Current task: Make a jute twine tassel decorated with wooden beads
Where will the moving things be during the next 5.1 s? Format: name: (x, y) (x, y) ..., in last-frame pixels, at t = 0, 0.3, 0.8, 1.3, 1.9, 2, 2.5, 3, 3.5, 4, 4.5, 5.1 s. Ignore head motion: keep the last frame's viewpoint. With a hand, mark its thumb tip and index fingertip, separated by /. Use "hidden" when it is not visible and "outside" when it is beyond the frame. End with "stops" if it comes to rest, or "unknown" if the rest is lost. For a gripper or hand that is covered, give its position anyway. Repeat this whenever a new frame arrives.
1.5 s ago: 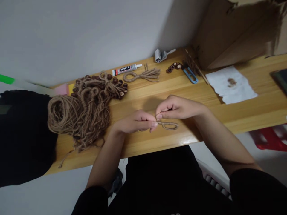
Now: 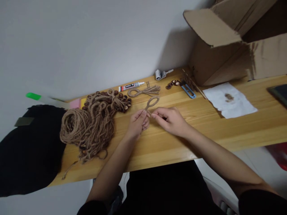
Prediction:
looped jute twine bundle: (148, 107) (150, 109) (159, 117) (161, 128) (158, 123) (157, 119) (150, 108) (153, 110) (154, 112) (152, 111) (155, 107) (153, 110)
left hand: (149, 111)/(148, 117) (150, 113)/(149, 118) (156, 120)/(152, 129) (157, 128)/(149, 134) (156, 126)/(152, 129) (154, 122)/(153, 127) (150, 111)/(149, 119) (153, 114)/(152, 122) (153, 112)/(149, 124) (149, 110)/(146, 123) (154, 113)/(153, 118) (152, 117)/(152, 122)
right hand: (153, 115)/(154, 121) (152, 115)/(157, 119) (158, 126)/(161, 128) (159, 125)/(161, 126) (156, 120)/(159, 124) (156, 117)/(159, 122) (151, 114)/(151, 114) (151, 115)/(157, 115) (152, 117)/(158, 118) (151, 117)/(153, 116) (151, 112)/(154, 114) (148, 115)/(153, 116)

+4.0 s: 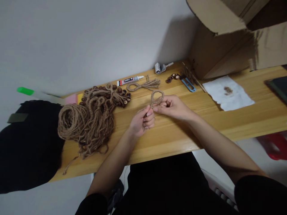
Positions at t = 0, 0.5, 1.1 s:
left hand: (149, 104)/(147, 116) (155, 106)/(154, 111) (152, 111)/(153, 116)

